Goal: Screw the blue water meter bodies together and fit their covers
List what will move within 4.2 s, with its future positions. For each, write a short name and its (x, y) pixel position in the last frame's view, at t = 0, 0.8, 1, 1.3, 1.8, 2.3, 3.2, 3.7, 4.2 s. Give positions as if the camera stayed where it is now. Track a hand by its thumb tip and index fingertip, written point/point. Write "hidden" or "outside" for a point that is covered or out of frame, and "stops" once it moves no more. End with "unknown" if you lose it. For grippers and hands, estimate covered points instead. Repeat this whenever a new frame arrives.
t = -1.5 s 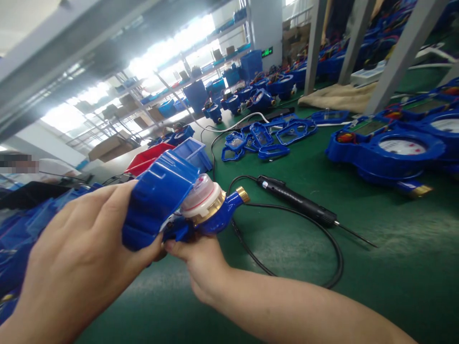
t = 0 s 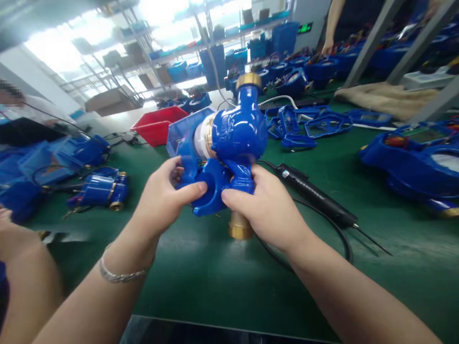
blue water meter with cover: (224, 153) (223, 216) (217, 216) (215, 216) (213, 217) (219, 219) (218, 221) (208, 220) (205, 221)
black electric screwdriver: (316, 196) (316, 196) (316, 196) (316, 196) (316, 196) (316, 196) (306, 186) (288, 176) (242, 150)
right hand: (227, 190)/(224, 180) (249, 227)/(256, 239) (248, 224)/(259, 238) (245, 225)/(257, 239) (245, 228)/(253, 238) (244, 228)/(255, 239) (294, 188)/(301, 172) unknown

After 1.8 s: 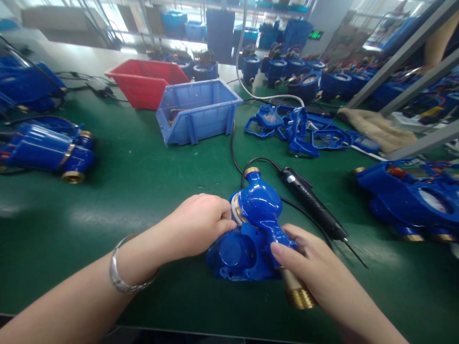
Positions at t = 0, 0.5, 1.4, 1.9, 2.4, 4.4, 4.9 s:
blue water meter with cover: (251, 232) (259, 236) (248, 234) (230, 228) (225, 229) (237, 216) (237, 216)
black electric screwdriver: (313, 204) (313, 204) (306, 194) (311, 186) (328, 154) (283, 166) (285, 163)
left hand: (235, 222)/(225, 231) (238, 218)/(227, 210) (233, 234)/(237, 223) (227, 234)/(230, 221) (226, 233)/(230, 219) (191, 114)/(187, 110) (197, 126)/(194, 124)
right hand: (269, 241)/(270, 250) (267, 240)/(273, 252) (300, 195)/(308, 181) unknown

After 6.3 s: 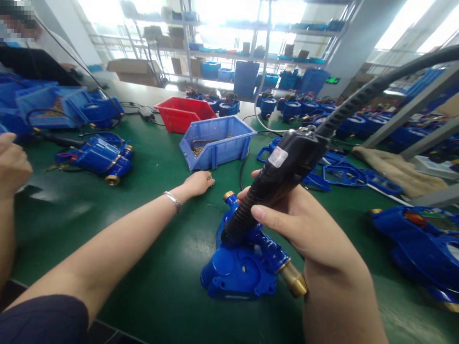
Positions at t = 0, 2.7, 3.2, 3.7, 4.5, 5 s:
blue water meter with cover: (242, 258) (233, 227) (227, 232) (218, 244) (209, 249) (203, 248)
black electric screwdriver: (273, 186) hidden hidden (270, 239) (249, 235) (235, 234)
left hand: (217, 181)/(213, 182) (208, 268)/(217, 259) (212, 266)/(215, 271) (216, 234)/(220, 240) (203, 248)/(199, 258) (205, 247)/(203, 256)

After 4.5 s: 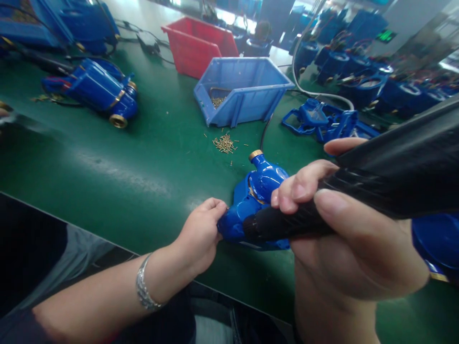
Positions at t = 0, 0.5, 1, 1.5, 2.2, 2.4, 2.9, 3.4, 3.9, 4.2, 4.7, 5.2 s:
blue water meter with cover: (255, 203) (256, 200) (315, 187) (315, 187) hidden hidden (316, 214) (310, 210) (304, 213) (306, 217) hidden (387, 258)
black electric screwdriver: (366, 186) (354, 183) hidden (397, 243) (375, 279) (336, 260) outside (416, 163) outside (355, 194) (380, 232) (380, 232)
left hand: (227, 203)/(224, 212) (230, 202)/(228, 211) (247, 215)/(256, 217) (230, 190)/(231, 195) (270, 210)/(266, 209) (268, 209)/(269, 211) (267, 211)/(271, 211) (269, 213)/(266, 204) (266, 212)/(262, 208) (266, 210)/(259, 208) (289, 294)/(329, 247) (262, 261)/(318, 236)

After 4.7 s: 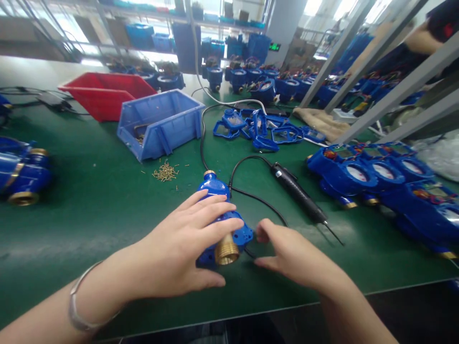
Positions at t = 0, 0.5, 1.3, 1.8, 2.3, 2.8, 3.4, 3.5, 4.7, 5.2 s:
blue water meter with cover: (221, 220) (226, 226) (241, 228) (228, 233) (218, 225) (216, 218) (221, 219) (221, 221) (217, 224) (217, 224)
left hand: (225, 287)/(245, 228) (204, 269)/(242, 222) (242, 216)/(249, 180) (208, 192)/(222, 197) (197, 238)/(197, 223) (207, 265)/(221, 213) (207, 266)/(223, 217) (207, 269)/(223, 218) (223, 259)/(215, 233) (179, 210)/(182, 202)
right hand: (255, 262)/(255, 242) (252, 253)/(259, 220) (265, 280)/(268, 193) (237, 239)/(243, 177) (225, 220)/(232, 173) (222, 206)/(229, 166) (217, 271)/(224, 226) (204, 259)/(220, 222) (204, 260)/(225, 223) (246, 236)/(250, 211)

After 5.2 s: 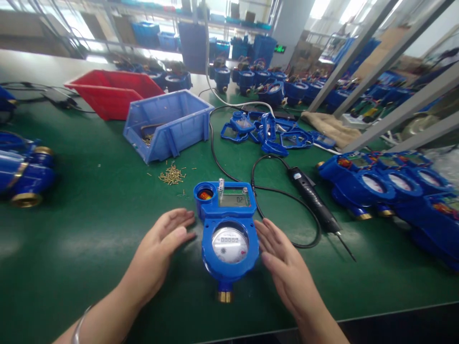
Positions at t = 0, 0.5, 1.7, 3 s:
blue water meter with cover: (227, 234) (232, 237) (232, 238) (243, 222)
left hand: (191, 221)/(191, 210) (226, 216)/(219, 192) (222, 213)/(216, 194) (238, 255)/(221, 206)

